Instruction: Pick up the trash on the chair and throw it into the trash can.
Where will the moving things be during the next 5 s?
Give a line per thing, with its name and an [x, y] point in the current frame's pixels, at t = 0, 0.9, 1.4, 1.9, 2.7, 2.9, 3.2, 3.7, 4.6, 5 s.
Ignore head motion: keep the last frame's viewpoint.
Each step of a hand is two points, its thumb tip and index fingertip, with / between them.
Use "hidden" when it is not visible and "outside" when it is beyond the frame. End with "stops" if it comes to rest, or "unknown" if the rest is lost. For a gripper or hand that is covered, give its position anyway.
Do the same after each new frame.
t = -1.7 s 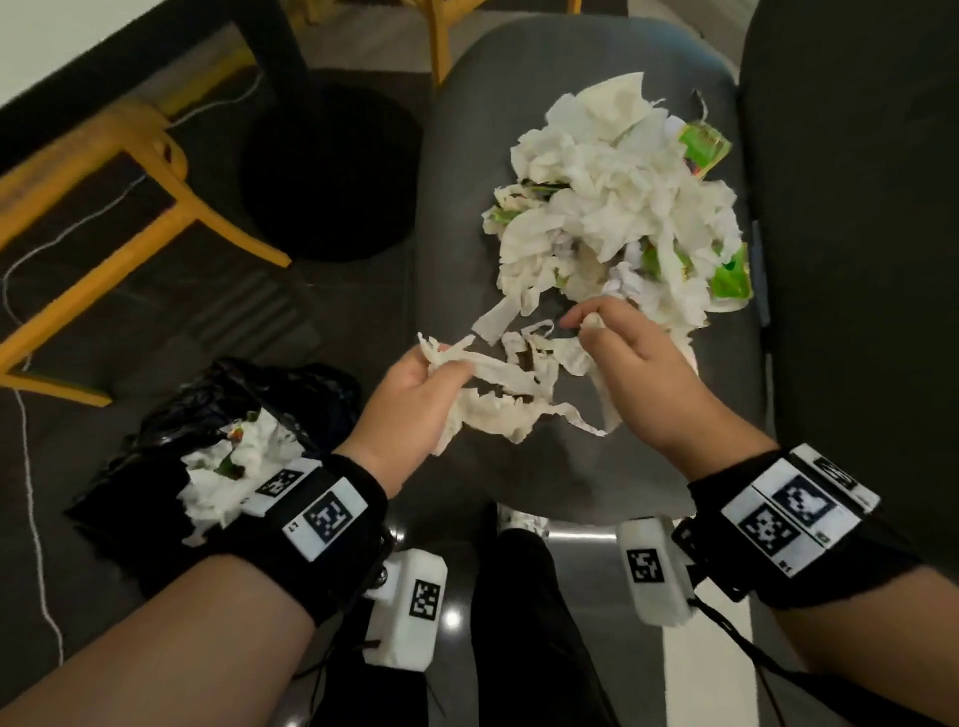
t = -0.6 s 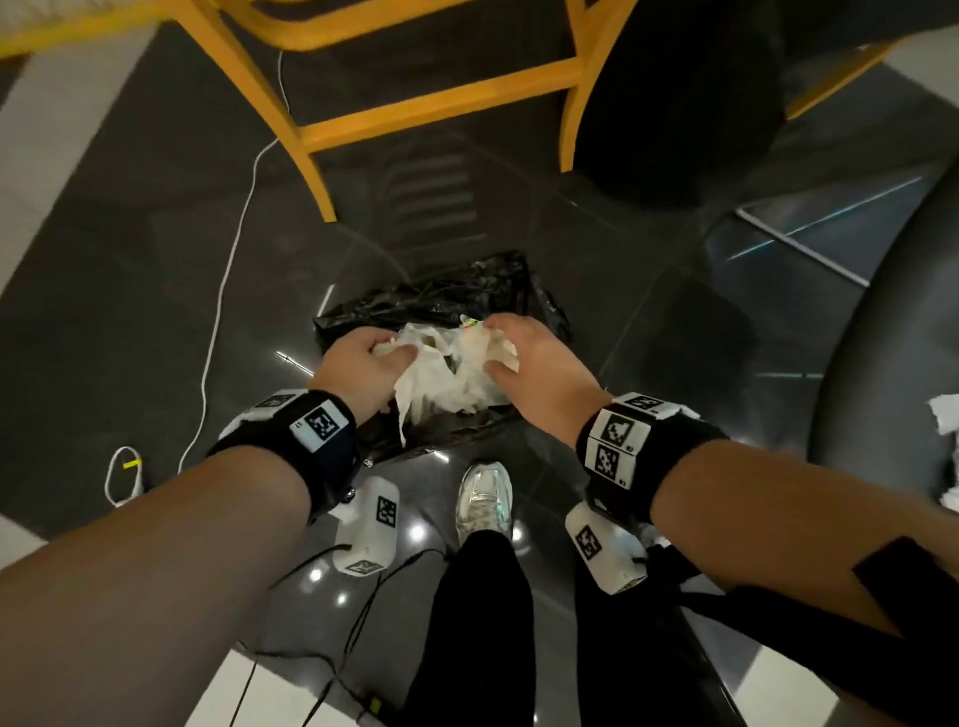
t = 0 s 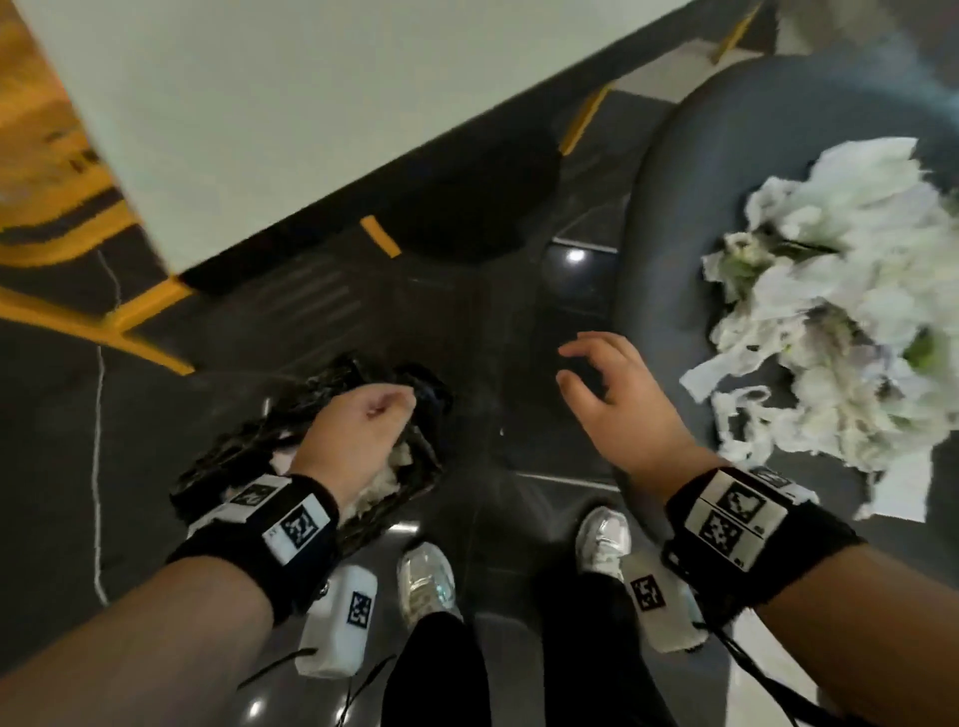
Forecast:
pile of torn tissues and wrappers: [847, 307] [903, 294] [839, 311] [812, 335] [857, 378] [881, 367] [826, 350] [849, 349] [814, 327] [814, 327]
wad of white and lilac paper: hidden hidden hidden hidden hidden hidden hidden hidden [914, 417] outside
small green wrapper with tissue: hidden hidden hidden hidden hidden hidden hidden hidden [923, 463] outside
left hand: [407, 391]/[418, 391] [945, 223]/[884, 176] [919, 253]/[895, 171] [897, 285]/[864, 236] outside/[957, 282] outside/[957, 346] [834, 487]/[903, 411] [926, 423]/[955, 393] [922, 411]/[900, 399] [944, 351]/outside
right hand: [558, 373]/[555, 355] outside [910, 275]/[913, 247] [884, 312]/[879, 278] outside outside [866, 571]/[903, 501] outside [902, 479]/[913, 450] outside

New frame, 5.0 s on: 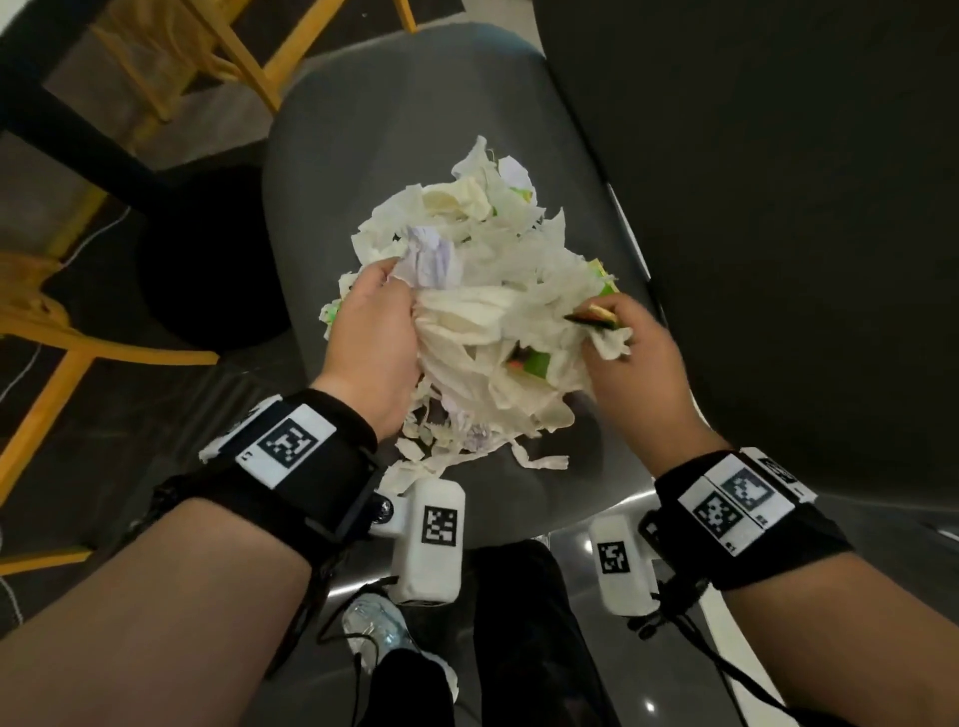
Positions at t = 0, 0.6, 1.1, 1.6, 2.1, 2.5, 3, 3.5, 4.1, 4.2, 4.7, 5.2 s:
wad of white and lilac paper: [429, 262] [337, 312] [353, 373] [419, 457] [321, 459] [142, 600] [56, 711] [78, 678] hidden hidden hidden hidden
small green wrapper with tissue: [602, 325] [605, 307] [570, 358] [535, 444] [395, 452] [278, 459] [201, 549] [180, 565] stops
left hand: [415, 290]/[434, 277] [388, 307]/[406, 296] [372, 361]/[370, 345] [416, 471]/[410, 436] [337, 456]/[330, 468] [103, 596]/[133, 593] [39, 719]/[40, 715] [46, 703]/[61, 684] [319, 453]/[318, 447] [361, 430]/[348, 399] [451, 298]/[417, 223] [435, 253]/[447, 239]
right hand: [590, 340]/[574, 317] [569, 324]/[554, 311] [506, 357]/[521, 392] [485, 456]/[464, 417] [368, 414]/[368, 430] [162, 532]/[135, 515] [82, 623]/[69, 614] [168, 612]/[164, 580] [467, 456]/[451, 447] [510, 449]/[495, 431] [522, 330]/[552, 250] [571, 295]/[554, 277]

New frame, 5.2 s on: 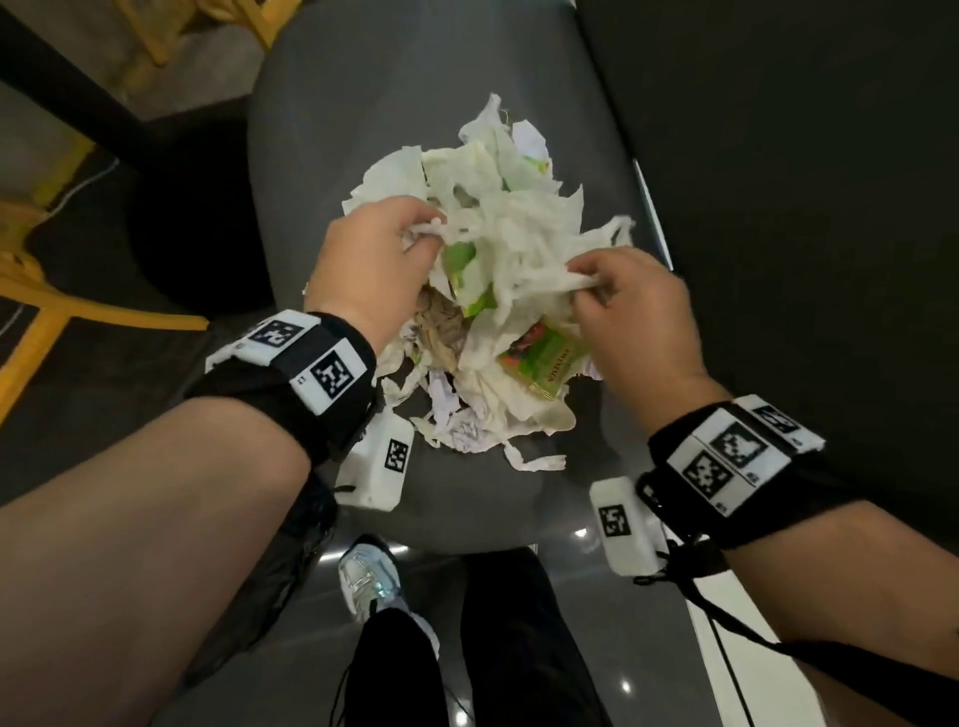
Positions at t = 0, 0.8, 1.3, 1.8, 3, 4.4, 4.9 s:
bunch of tissues with green packet: [517, 277] [509, 322] [521, 310] [518, 301] [101, 599] [157, 555] [157, 555]
left hand: [429, 229]/[444, 214] [442, 358]/[416, 302] [377, 309]/[369, 271] [437, 276]/[462, 288] outside [267, 440]/[276, 427] [408, 336]/[341, 246]
right hand: [582, 288]/[563, 265] [568, 309]/[548, 292] [636, 276]/[596, 241] [535, 272]/[513, 266] [27, 599]/outside [378, 513]/[366, 498] [516, 354]/[533, 285]

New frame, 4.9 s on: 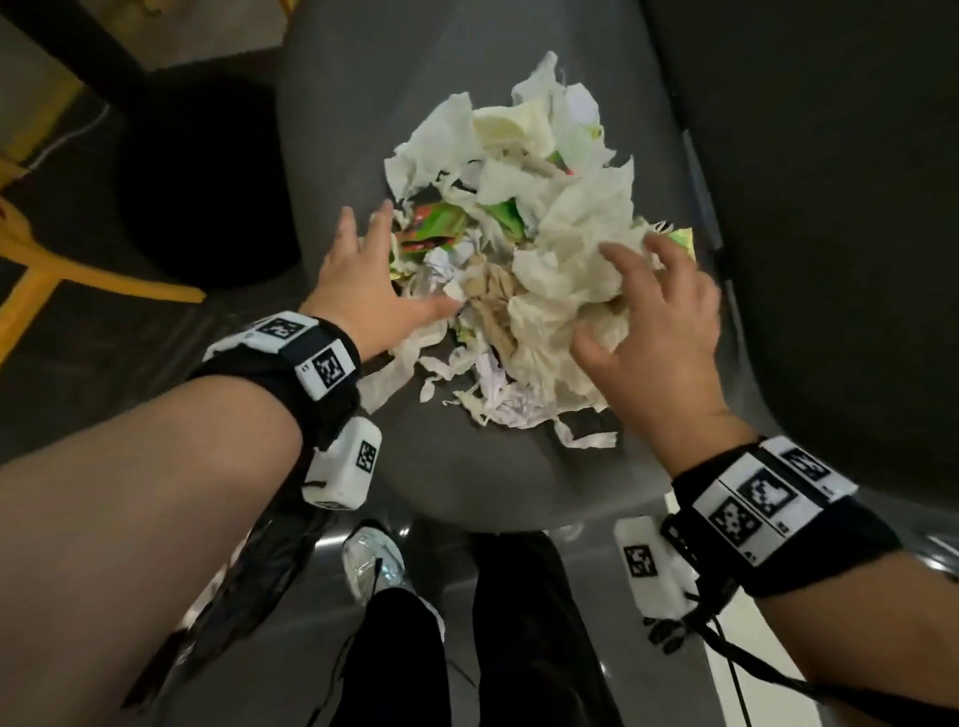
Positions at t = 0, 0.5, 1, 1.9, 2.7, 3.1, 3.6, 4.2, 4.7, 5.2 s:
clump of paper with green-yellow wrapper: [427, 247] [443, 267] [482, 326] [334, 348] [111, 578] [133, 615] [168, 590] stops
crumpled white tissue: hidden [604, 286] [637, 228] [532, 247] [164, 473] [159, 546] [210, 505] stops
left hand: [458, 304]/[386, 206] [455, 288]/[436, 259] [475, 348]/[470, 301] [273, 390]/[250, 363] outside outside outside unknown
right hand: [581, 325]/[602, 252] [627, 310]/[626, 281] [653, 261]/[664, 233] [494, 281]/[451, 265] [4, 572]/outside [19, 637]/outside [110, 557]/[119, 506] unknown

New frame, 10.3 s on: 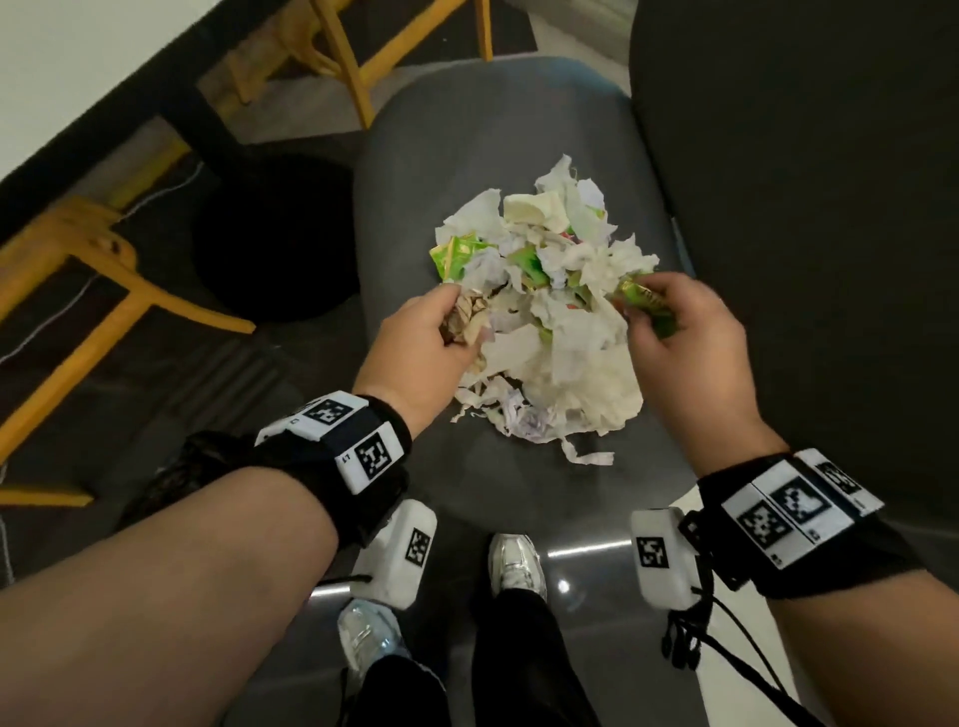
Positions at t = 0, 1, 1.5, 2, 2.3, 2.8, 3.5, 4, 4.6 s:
crumpled brown and white paper: [468, 318] [415, 408] [231, 456] [26, 650] [68, 631] hidden hidden hidden hidden
green snack wrapper: [644, 300] [508, 382] [361, 389] [207, 513] [232, 564] [232, 564] hidden hidden hidden
twisted white tissue strip: hidden hidden hidden hidden hidden hidden [539, 365] [539, 349] [492, 328]
large white tissue wad: hidden hidden hidden hidden hidden hidden [623, 337] [685, 356] [680, 298]
left hand: [488, 322]/[473, 324] [410, 431]/[407, 419] [243, 469]/[245, 467] [50, 657]/[47, 654] [93, 634]/[70, 614] [191, 525]/[195, 521] [548, 403]/[527, 339] [524, 356]/[536, 332] [494, 320]/[508, 324]
right hand: [632, 307]/[631, 280] [497, 404]/[492, 381] [318, 423]/[301, 387] [123, 558]/[111, 546] [146, 570]/[141, 519] [316, 527]/[297, 515] [601, 398]/[600, 359] [701, 376]/[699, 348] [679, 317]/[692, 296]

